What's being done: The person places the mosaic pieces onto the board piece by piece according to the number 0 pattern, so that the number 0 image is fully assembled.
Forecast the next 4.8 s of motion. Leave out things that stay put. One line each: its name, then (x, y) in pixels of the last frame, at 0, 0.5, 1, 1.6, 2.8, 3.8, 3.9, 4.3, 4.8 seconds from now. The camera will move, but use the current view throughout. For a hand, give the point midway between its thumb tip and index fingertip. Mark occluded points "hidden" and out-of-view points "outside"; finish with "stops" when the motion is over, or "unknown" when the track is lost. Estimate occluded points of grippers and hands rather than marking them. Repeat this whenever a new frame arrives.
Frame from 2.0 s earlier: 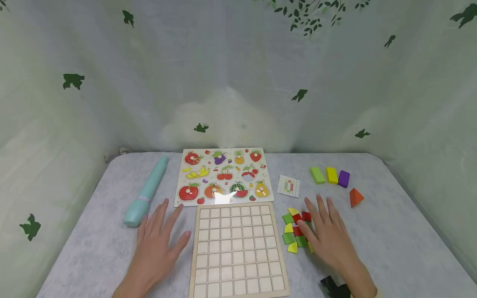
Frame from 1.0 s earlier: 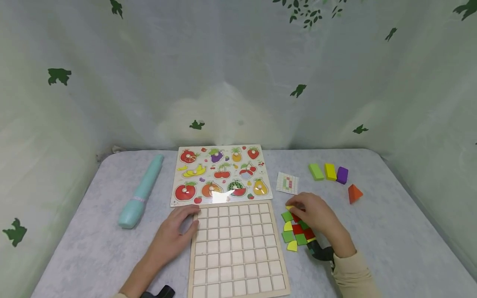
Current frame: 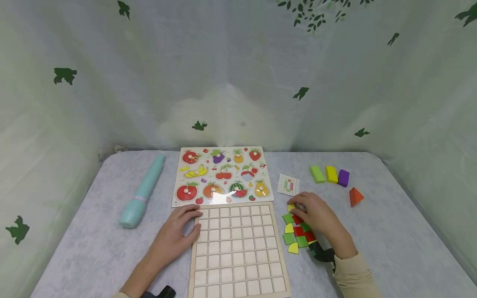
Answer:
yellow quarter-circle mosaic piece: (291, 207) (280, 204) (255, 210) (229, 222) stops
right hand: (283, 208) (271, 206) (247, 212) (221, 222) (242, 216) (279, 217) (281, 217) (287, 216) (290, 213)

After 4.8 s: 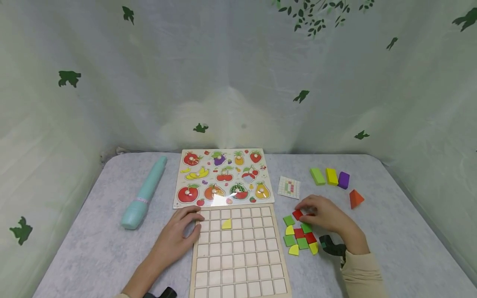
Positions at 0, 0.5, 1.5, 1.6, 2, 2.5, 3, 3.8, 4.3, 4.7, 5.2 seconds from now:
red square mosaic piece: (297, 214) (295, 212) (267, 211) (262, 212) (248, 216) (237, 223) stops
yellow quarter-circle mosaic piece: (289, 230) (289, 230) (289, 230) (289, 230) (289, 230) (289, 230) (289, 230) (289, 230) (289, 230) (287, 227) (287, 213)
green square mosaic piece: (289, 220) (289, 220) (289, 220) (289, 220) (289, 220) (289, 220) (289, 220) (289, 220) (289, 220) (289, 220) (292, 209)
right hand: (290, 215) (286, 213) (258, 213) (254, 213) (240, 218) (229, 224) (231, 221) (266, 212) (278, 220) (277, 225) (280, 215)

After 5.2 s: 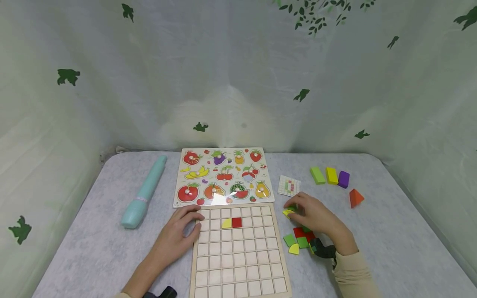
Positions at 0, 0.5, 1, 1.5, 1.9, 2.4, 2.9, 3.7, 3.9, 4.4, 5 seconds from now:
yellow quarter-circle mosaic piece: (288, 212) (284, 214) (266, 215) (247, 222) stops
red square mosaic piece: (312, 217) (312, 217) (312, 217) (312, 217) (312, 217) (312, 217) (311, 217) (311, 216) (311, 216) (307, 215) (279, 218)
right hand: (280, 214) (274, 215) (256, 216) (239, 223) (239, 225) (244, 222) (272, 209) (293, 211) (298, 214) (297, 215) (270, 218)

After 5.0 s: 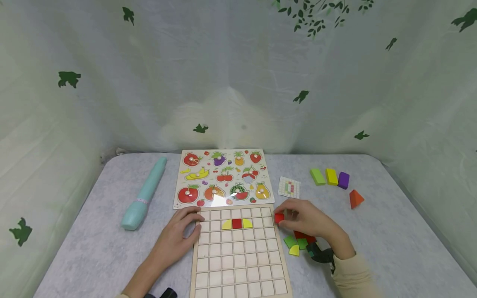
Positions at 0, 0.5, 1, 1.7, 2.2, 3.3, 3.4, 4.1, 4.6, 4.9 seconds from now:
red square mosaic piece: (279, 219) (255, 228) (248, 234) stops
red square mosaic piece: (300, 235) hidden hidden hidden (299, 233) (292, 229) (289, 228) (259, 240) (250, 247) (250, 246)
right hand: (270, 219) (246, 230) (238, 235) (260, 231) (284, 233) (283, 231) (279, 231) (250, 242) (241, 249) (241, 249)

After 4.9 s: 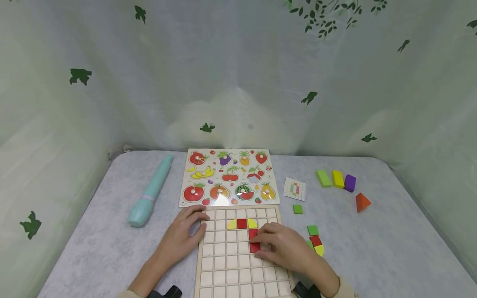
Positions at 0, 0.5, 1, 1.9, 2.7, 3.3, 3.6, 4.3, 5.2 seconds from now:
red square mosaic piece: (315, 241) (316, 241) (316, 241) (320, 238) (322, 237) (283, 245) (264, 254) (256, 261) (256, 259)
right hand: (246, 249) (266, 242) (292, 240) (309, 239) (312, 239) (274, 245) (256, 255) (248, 264) (286, 253)

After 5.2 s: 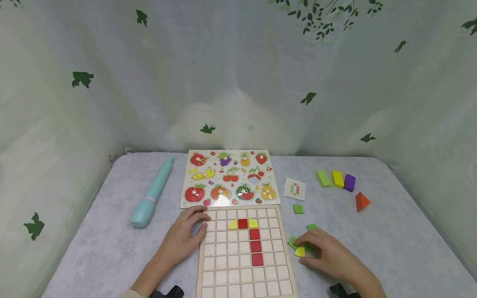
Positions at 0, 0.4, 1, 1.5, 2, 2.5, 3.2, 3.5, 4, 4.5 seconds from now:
yellow quarter-circle mosaic piece: (300, 252) (299, 257) (297, 252) (298, 256) (281, 259) (260, 271) stops
right hand: (287, 253) (288, 258) (286, 253) (285, 258) (270, 261) (249, 274) (247, 275) (246, 274) (265, 252) (283, 238)

